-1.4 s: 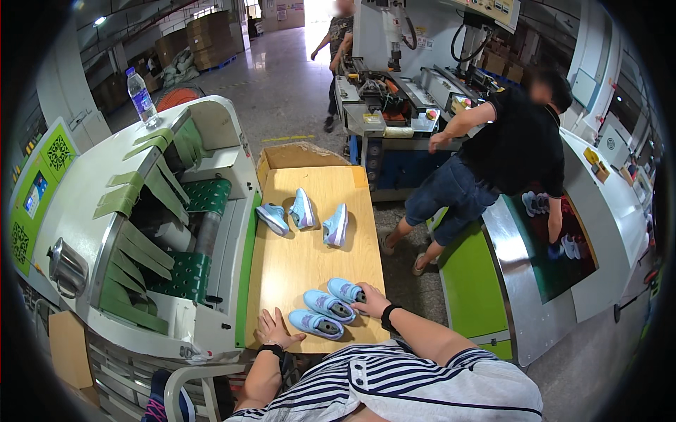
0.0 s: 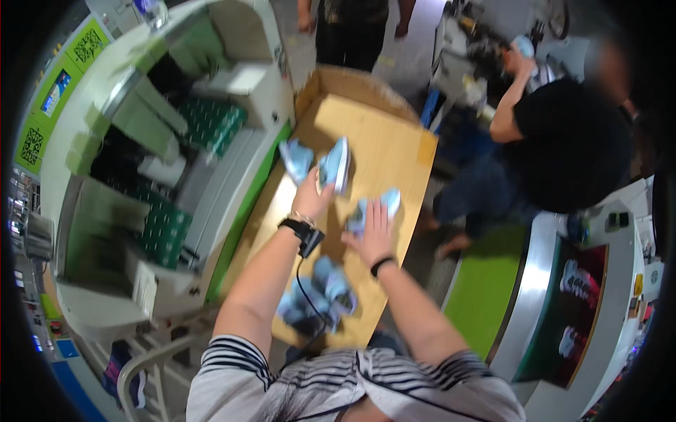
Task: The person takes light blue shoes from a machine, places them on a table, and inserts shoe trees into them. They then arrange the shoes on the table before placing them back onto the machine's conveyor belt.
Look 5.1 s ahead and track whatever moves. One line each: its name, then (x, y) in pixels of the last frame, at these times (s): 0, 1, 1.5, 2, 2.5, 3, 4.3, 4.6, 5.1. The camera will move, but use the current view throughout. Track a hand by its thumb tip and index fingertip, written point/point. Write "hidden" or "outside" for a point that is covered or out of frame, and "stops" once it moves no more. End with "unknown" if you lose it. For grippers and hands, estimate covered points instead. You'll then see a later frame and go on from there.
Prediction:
light blue shoe: (334, 167) (166, 197) (142, 205) (142, 205) (142, 205) (142, 205) hidden hidden hidden
light blue shoe: (375, 210) (254, 116) (193, 112) (193, 112) (193, 112) (193, 112) hidden hidden hidden
light blue shoe: (296, 160) (296, 160) (296, 160) (296, 160) (306, 164) (285, 208) (275, 257) stops
light blue shoe: hidden hidden hidden (318, 236) (365, 240) (367, 237) (361, 260) stops
left hand: (332, 186)/(316, 167) (192, 214)/(157, 205) (210, 237)/(174, 226) (312, 256)/(310, 234) (315, 187)/(289, 164) (279, 219)/(283, 213) (293, 258)/(289, 250) (291, 260)/(263, 232) unknown
right hand: (346, 238)/(372, 202) (291, 125)/(295, 91) (254, 158)/(238, 133) (375, 276)/(377, 250) (364, 262)/(374, 239) (365, 256)/(376, 233) (358, 278)/(370, 256) stops

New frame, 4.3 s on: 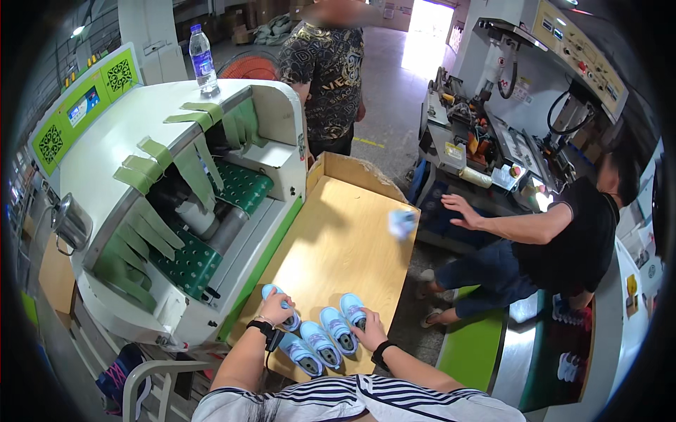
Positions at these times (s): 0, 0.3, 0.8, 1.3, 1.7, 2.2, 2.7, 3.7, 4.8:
light blue shoe: (354, 312) (353, 312) (353, 312) (352, 311) hidden hidden hidden (354, 313) (326, 226)
light blue shoe: hidden hidden hidden hidden hidden hidden (351, 238) (310, 287) (223, 238)
left hand: (293, 312)/(289, 305) (291, 314)/(265, 289) unknown

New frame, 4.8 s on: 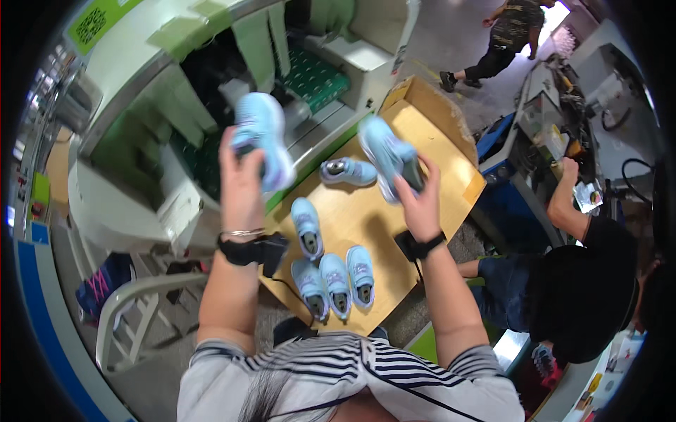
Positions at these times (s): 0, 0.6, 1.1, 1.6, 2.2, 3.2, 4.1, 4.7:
light blue shoe: (390, 158) (277, 73) hidden hidden hidden hidden hidden hidden
light blue shoe: (360, 275) (360, 275) (360, 275) (356, 270) (313, 67) (281, 60) stops
light blue shoe: (349, 172) (349, 172) (343, 198) (244, 167) (219, 139) stops
light blue shoe: (262, 139) (200, 125) (200, 125) (200, 125) (200, 125) hidden hidden hidden
left hand: (255, 154)/(242, 133) (268, 234)/(258, 206) (282, 227)/(279, 212) (229, 185)/(266, 167) (222, 181)/(251, 169) (290, 280)/(279, 244) (285, 278)/(275, 234) unknown
right hand: (389, 182)/(407, 157) (320, 150)/(333, 128) (349, 210)/(355, 183) (354, 290)/(363, 262) (327, 100)/(332, 70) (351, 322)/(375, 287) unknown

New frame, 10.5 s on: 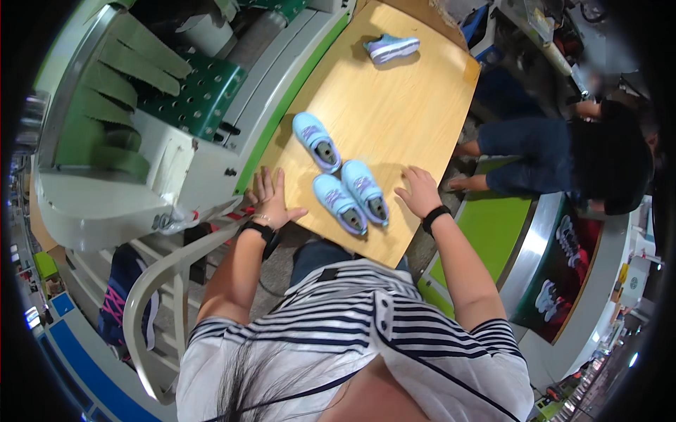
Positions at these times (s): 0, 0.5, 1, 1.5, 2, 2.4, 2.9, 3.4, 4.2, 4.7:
light blue shoe: (339, 204) (339, 204) (339, 204) (340, 206) (354, 221) stops
light blue shoe: (392, 49) (391, 50) (385, 89) (386, 175) (388, 178) (387, 176) (383, 176) (387, 175) (392, 175) (393, 174)
light blue shoe: hidden hidden hidden (418, 76) (418, 76) (359, 60) (367, 86) (310, 140) (305, 171) (304, 164)
right hand: (397, 191)/(403, 169) (373, 79)/(383, 55) (388, 97)/(388, 82) (391, 198)/(393, 167) (395, 200)/(395, 167) (390, 202)/(392, 169) (380, 203)/(379, 174) (379, 199)/(380, 169) (381, 191)/(386, 163) (383, 190)/(389, 163)

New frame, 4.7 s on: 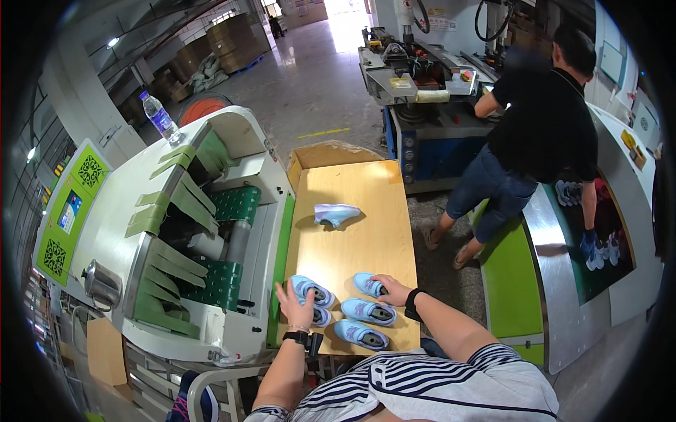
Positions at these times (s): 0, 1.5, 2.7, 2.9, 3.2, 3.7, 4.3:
light blue shoe: (337, 214) (337, 214) (387, 273) (386, 274) (385, 277) (379, 285) (376, 276)
light blue shoe: hidden hidden (300, 227) (300, 227) (298, 220) (319, 232) (330, 272)
left hand: (311, 294)/(288, 280) (327, 305)/(314, 285) (327, 299)/(318, 285) (322, 285)/(310, 272) (309, 245)/(302, 223) (328, 238)/(302, 237) (331, 286)/(324, 272)
right hand: (378, 300)/(370, 279) (352, 215)/(354, 198) (388, 286)/(389, 263) (389, 286)/(389, 264) (389, 288)/(389, 267) (390, 293)/(391, 273) (383, 289)/(384, 268)

